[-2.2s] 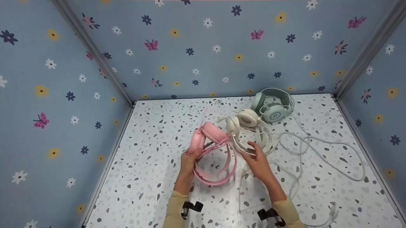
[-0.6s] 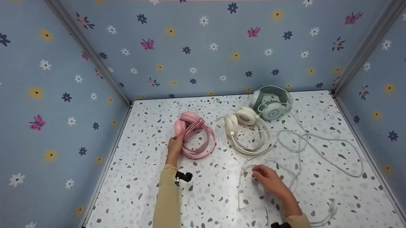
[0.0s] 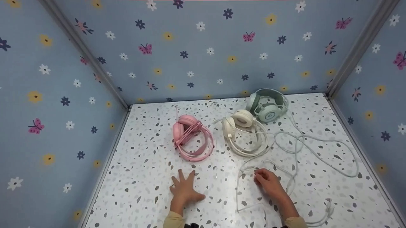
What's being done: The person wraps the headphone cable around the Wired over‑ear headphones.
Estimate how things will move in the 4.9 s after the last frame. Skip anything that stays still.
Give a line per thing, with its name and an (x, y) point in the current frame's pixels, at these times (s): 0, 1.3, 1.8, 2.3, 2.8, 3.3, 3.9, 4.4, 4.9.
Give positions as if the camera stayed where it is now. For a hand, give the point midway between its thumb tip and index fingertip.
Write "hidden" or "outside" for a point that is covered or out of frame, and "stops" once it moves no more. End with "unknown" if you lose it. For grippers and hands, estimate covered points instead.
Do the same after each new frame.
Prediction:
white wired over-ear headphones: (245, 132) (245, 132) (243, 130) (235, 129) (225, 144) (220, 149) (214, 147) (212, 142) (216, 145)
left hand: (193, 177) (195, 180) (195, 181) (221, 158) (217, 143) (202, 145) (190, 145) (185, 143) (186, 141)
right hand: (250, 170) (239, 138) (231, 144) (228, 135) (231, 133) (260, 125) (240, 143) (226, 165) (239, 167)

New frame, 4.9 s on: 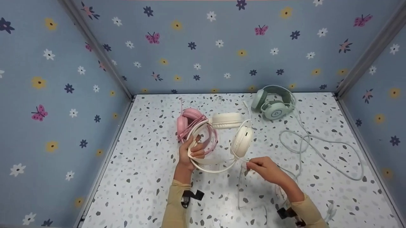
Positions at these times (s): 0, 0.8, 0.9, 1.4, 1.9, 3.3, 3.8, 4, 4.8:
white wired over-ear headphones: (221, 141) (229, 166) (231, 168) (232, 179) (241, 169) (220, 123) (222, 134) (219, 133) (212, 131)
left hand: (190, 136) (201, 146) (203, 147) (207, 154) (221, 150) (191, 120) (190, 128) (188, 128) (181, 128)

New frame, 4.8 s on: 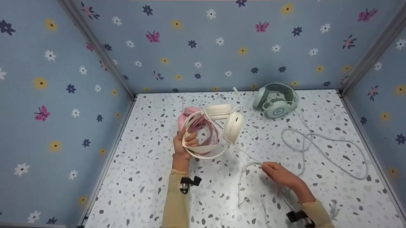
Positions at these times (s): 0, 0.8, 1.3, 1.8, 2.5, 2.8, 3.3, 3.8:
white wired over-ear headphones: (213, 130) (230, 151) (235, 162) (241, 154) (237, 141) (234, 139) (227, 135) (217, 125)
left hand: (181, 127) (198, 138) (206, 145) (212, 139) (211, 129) (209, 127) (207, 124) (190, 117)
right hand: (261, 168) (250, 134) (250, 127) (251, 114) (262, 100) (271, 103) (269, 108) (275, 139)

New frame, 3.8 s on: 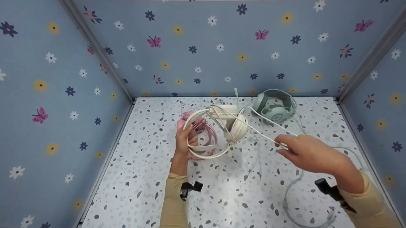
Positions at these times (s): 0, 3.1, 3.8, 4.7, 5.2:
white wired over-ear headphones: (217, 130) (213, 157) (215, 160) (227, 158) (236, 169)
left hand: (190, 122) (180, 144) (181, 144) (195, 143) (207, 149)

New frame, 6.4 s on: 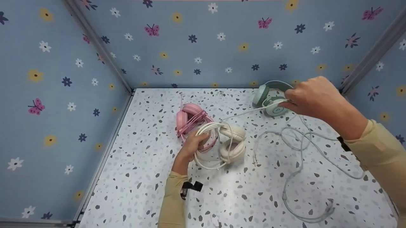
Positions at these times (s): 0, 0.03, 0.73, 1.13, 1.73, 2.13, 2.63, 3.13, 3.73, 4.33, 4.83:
white wired over-ear headphones: (220, 145) (220, 144) (219, 129) (214, 125) (211, 127) (216, 137) (227, 153) (229, 169) (236, 154) (229, 148) (230, 132)
left hand: (202, 132) (201, 131) (189, 124) (182, 122) (178, 125) (181, 129) (193, 138) (201, 146) (210, 137) (207, 133) (206, 122)
right hand: (284, 104) (284, 105) (270, 154) (269, 166) (265, 170) (255, 164) (246, 140) (246, 127) (251, 111) (274, 90) (270, 102)

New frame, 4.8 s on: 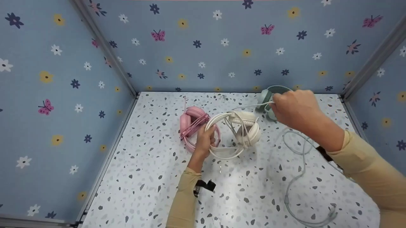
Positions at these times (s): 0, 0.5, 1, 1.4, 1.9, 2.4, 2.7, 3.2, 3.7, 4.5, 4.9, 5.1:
white wired over-ear headphones: (233, 134) (230, 119) (214, 114) (217, 117) (214, 123) (227, 143) (235, 155) (248, 160) (247, 148) (237, 135) (236, 138) (235, 140)
left hand: (209, 125) (202, 114) (186, 114) (186, 116) (182, 120) (193, 129) (202, 136) (223, 139) (222, 132) (207, 126) stops
right hand: (273, 105) (258, 131) (264, 154) (265, 160) (269, 166) (260, 141) (258, 131) (257, 126) (253, 114) (250, 140) (250, 146) (250, 150)

